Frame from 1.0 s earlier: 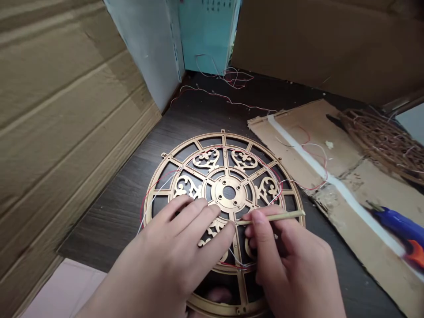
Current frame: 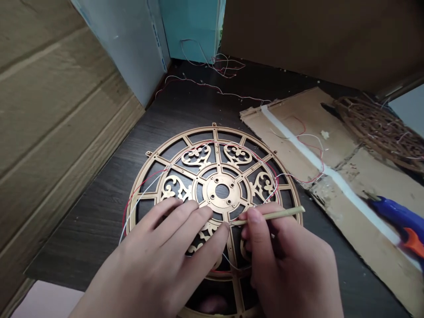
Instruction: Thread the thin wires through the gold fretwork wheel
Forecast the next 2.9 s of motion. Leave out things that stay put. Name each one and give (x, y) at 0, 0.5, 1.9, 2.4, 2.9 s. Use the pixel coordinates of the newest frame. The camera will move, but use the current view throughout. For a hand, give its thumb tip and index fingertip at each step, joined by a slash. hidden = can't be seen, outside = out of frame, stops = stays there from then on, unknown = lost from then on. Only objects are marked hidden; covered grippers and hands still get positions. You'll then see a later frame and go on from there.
left hand: (213, 277)/(230, 228) (215, 276)/(226, 227) (216, 270)/(223, 231) (235, 298)/(229, 231) (205, 249)/(227, 226)

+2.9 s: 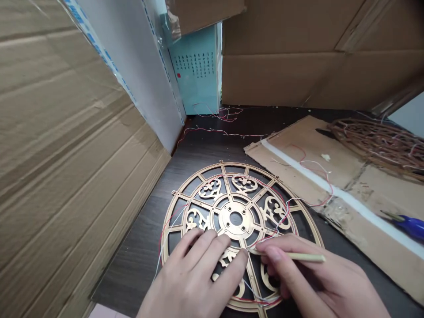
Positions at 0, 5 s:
left hand: (230, 270)/(246, 250) (216, 270)/(237, 246)

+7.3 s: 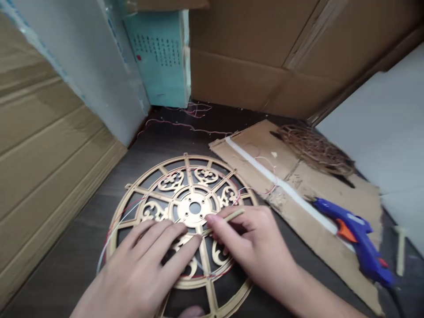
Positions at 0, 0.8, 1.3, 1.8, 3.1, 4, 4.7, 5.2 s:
thin bamboo stick: (224, 221) (232, 219) (229, 225) (293, 206) (233, 227) (221, 234) (215, 238) (209, 235)
left hand: (192, 286)/(201, 237) (197, 297)/(205, 242) (200, 302)/(204, 241) (193, 287)/(203, 239) (193, 291)/(209, 243) (195, 297)/(208, 242) (189, 289)/(205, 240) (188, 286)/(207, 240)
right hand: (210, 217)/(214, 244) (216, 215)/(220, 242) (212, 220)/(213, 244) (260, 204)/(255, 224) (237, 227)/(226, 237) (221, 234)/(216, 243) (218, 239)/(218, 253) (215, 244)/(224, 252)

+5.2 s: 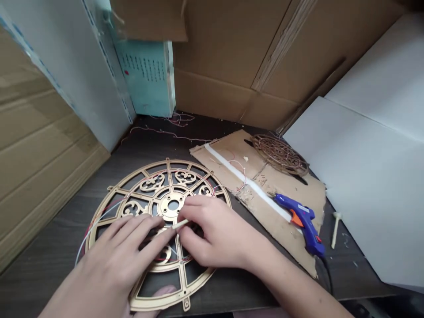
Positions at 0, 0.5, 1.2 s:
left hand: (162, 270)/(179, 228) (159, 270)/(176, 231) (161, 279)/(173, 229)

